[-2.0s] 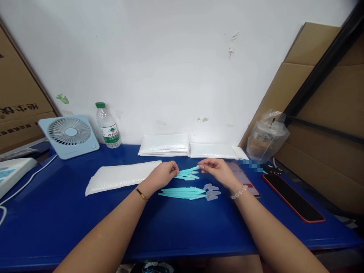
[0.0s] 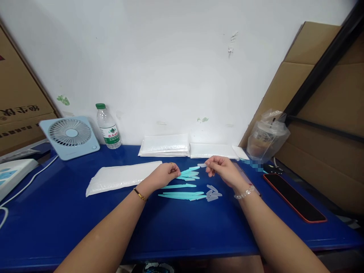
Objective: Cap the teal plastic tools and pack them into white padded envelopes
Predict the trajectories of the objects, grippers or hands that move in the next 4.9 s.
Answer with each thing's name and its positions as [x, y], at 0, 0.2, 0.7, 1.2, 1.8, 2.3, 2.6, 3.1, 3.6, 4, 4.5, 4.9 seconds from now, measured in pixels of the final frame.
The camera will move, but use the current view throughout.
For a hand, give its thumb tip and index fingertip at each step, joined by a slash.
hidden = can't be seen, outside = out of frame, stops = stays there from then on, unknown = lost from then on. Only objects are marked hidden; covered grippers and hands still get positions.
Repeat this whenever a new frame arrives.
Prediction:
teal plastic tool: [179, 187] [179, 187] [187, 186] [185, 174] [185, 173] [186, 174] hidden hidden hidden hidden hidden hidden
teal plastic tool: hidden hidden hidden hidden hidden hidden [189, 194] [189, 190] [187, 179] [189, 178] hidden hidden
teal plastic tool: hidden hidden hidden hidden hidden hidden hidden hidden [184, 197] [184, 197] [189, 193] [189, 188]
clear plastic cap: hidden hidden [210, 187] [205, 171] [197, 169] [195, 173] hidden hidden hidden hidden hidden hidden
clear plastic cap: hidden hidden hidden hidden hidden hidden [207, 196] [205, 182] [204, 174] [196, 177] hidden hidden
clear plastic cap: hidden hidden hidden hidden hidden hidden hidden [219, 196] [219, 196] [219, 196] [211, 192] [204, 187]
left hand: [182, 173]/[179, 176] [182, 174]/[180, 176] [180, 189]/[178, 187] [179, 176]/[177, 178] [180, 175]/[177, 175] [181, 176]/[180, 176] [185, 192]/[185, 188] [183, 191]/[181, 191] [182, 182]/[180, 185] [184, 180]/[182, 182] [185, 194]/[183, 192] [182, 187]/[181, 189]
right hand: [206, 162]/[207, 166] [201, 166]/[201, 170] [211, 188]/[214, 188] [205, 170]/[203, 168] [200, 168]/[199, 173] [200, 177]/[198, 175] [211, 196]/[209, 195] [209, 181]/[206, 183] [207, 171]/[204, 172] [201, 175]/[197, 175] [216, 196]/[216, 193] [208, 187]/[206, 188]

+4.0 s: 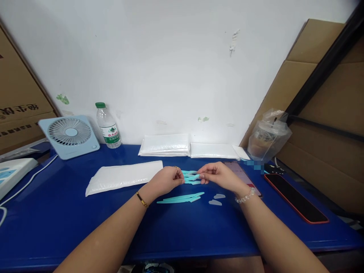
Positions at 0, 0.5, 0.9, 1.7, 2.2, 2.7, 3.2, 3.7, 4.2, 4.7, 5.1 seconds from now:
white padded envelope: [124, 176] [124, 176] [124, 176] [124, 176] [124, 176] [124, 176] [124, 176] [124, 176] [124, 176] [137, 161] [164, 173]
bunch of teal plastic tools: hidden hidden hidden hidden [182, 180] [186, 181] [189, 186] [199, 177] [230, 159] [225, 163] [233, 196]
teal plastic tool: [184, 196] [190, 193] [189, 187] [194, 188] hidden hidden hidden hidden hidden hidden hidden
teal plastic tool: [179, 201] [179, 201] [179, 201] [190, 205] [191, 193] hidden hidden hidden hidden hidden hidden
clear plastic cap: [219, 196] [211, 192] [205, 187] hidden hidden hidden hidden hidden hidden hidden hidden
clear plastic cap: [215, 202] [215, 202] [215, 202] [209, 202] [200, 193] hidden hidden hidden hidden hidden hidden
left hand: [184, 180]/[182, 182] [186, 194]/[183, 192] [183, 187]/[181, 189] [186, 206]/[185, 203] [187, 193]/[185, 193] [184, 193]/[182, 171] [183, 192]/[184, 186] [203, 197]/[196, 197] [145, 192]/[157, 158] [140, 141]/[146, 136] [154, 146]/[165, 149]
right hand: [201, 175]/[197, 174] [216, 196]/[216, 193] [208, 187]/[207, 188] [215, 206]/[215, 202] [204, 194]/[204, 193] [197, 194]/[192, 173] [196, 191]/[192, 186] [198, 196]/[189, 168] [219, 151]/[220, 154] [218, 152]/[216, 164] [211, 179]/[203, 180]

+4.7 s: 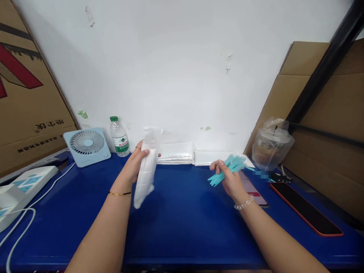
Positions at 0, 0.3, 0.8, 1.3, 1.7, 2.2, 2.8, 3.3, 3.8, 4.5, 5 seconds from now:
white padded envelope: [147, 168] [170, 180] [171, 179] [165, 170] [167, 170] [168, 170] [164, 171] [170, 143] [184, 145] stops
white padded envelope: [216, 158] [216, 158] [216, 158] [216, 158] [216, 158] [216, 158] [216, 158] [216, 158] [211, 158] [187, 169] [155, 160]
bunch of teal plastic tools: [227, 170] [231, 199] [199, 217] [178, 183] [170, 170] hidden hidden hidden hidden hidden hidden
left hand: [149, 150]/[154, 145] [161, 155]/[171, 157] [167, 161]/[174, 163] unknown
right hand: [220, 160]/[218, 171] [212, 185]/[205, 186] [174, 211]/[176, 204] [169, 177]/[170, 166] [173, 180]/[178, 174] [181, 167]/[180, 162] [179, 181]/[174, 172] [188, 139]/[190, 147] [223, 167]/[213, 154] [206, 169]/[201, 167] [198, 163]/[192, 164]

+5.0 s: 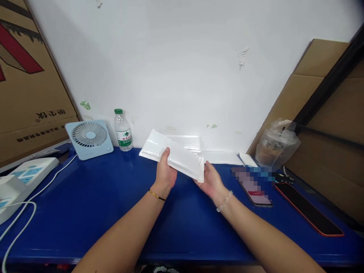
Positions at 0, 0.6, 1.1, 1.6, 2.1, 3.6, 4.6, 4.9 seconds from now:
white padded envelope: [173, 155] [212, 143] [208, 145] [139, 159] [160, 171] hidden [129, 172] [129, 172]
bunch of teal plastic tools: hidden [206, 179] [208, 180] [197, 176] [197, 189] [194, 189] [200, 186] [202, 188]
left hand: [169, 149]/[171, 143] [198, 140]/[193, 130] [193, 138]/[188, 130] [117, 151]/[128, 144] [130, 158]/[141, 151] unknown
right hand: [205, 161]/[198, 161] [202, 163]/[198, 168] [199, 162]/[198, 170] [206, 163]/[211, 173] [200, 168]/[199, 169] [204, 199]/[193, 170] [206, 177]/[201, 170] [205, 179]/[199, 173]

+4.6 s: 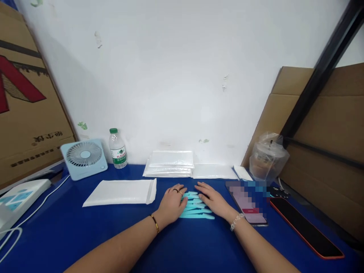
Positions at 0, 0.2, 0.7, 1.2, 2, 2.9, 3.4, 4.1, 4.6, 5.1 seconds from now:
bunch of teal plastic tools: [193, 206] [195, 208] [198, 210] [194, 214] [194, 214] [194, 214] hidden hidden hidden hidden
teal plastic tool: hidden hidden hidden hidden hidden hidden [194, 207] [190, 197] hidden hidden
left hand: [187, 198]/[188, 188] [189, 201]/[190, 188] [197, 213]/[196, 194] [188, 201]/[186, 200] [188, 194]/[187, 190] [190, 199]/[188, 192] [190, 206]/[188, 205] [184, 198]/[182, 195] [187, 202]/[185, 204] [193, 213]/[190, 210]
right hand: [199, 195]/[194, 187] [198, 197]/[193, 190] [200, 196]/[198, 195] [199, 200]/[200, 200] [199, 200]/[200, 199] [204, 194]/[204, 195] [203, 207]/[206, 206] [206, 205]/[208, 202] [207, 201]/[210, 200] [203, 211]/[205, 210]

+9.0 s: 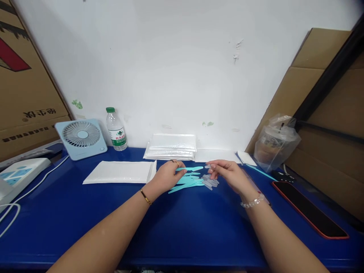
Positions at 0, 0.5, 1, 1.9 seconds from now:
teal plastic tool: [190, 169] [194, 179] [191, 199] [191, 199]
clear plastic cap: [208, 166] [202, 179] [208, 197] [208, 197]
clear plastic cap: hidden hidden [205, 178] [207, 168]
left hand: [186, 170]/[185, 171] [192, 183]/[190, 184] [187, 187]/[186, 182] [186, 176]/[184, 177]
right hand: [210, 165]/[207, 166] [204, 175]/[204, 177] [208, 184]/[208, 184] [210, 167]/[210, 166]

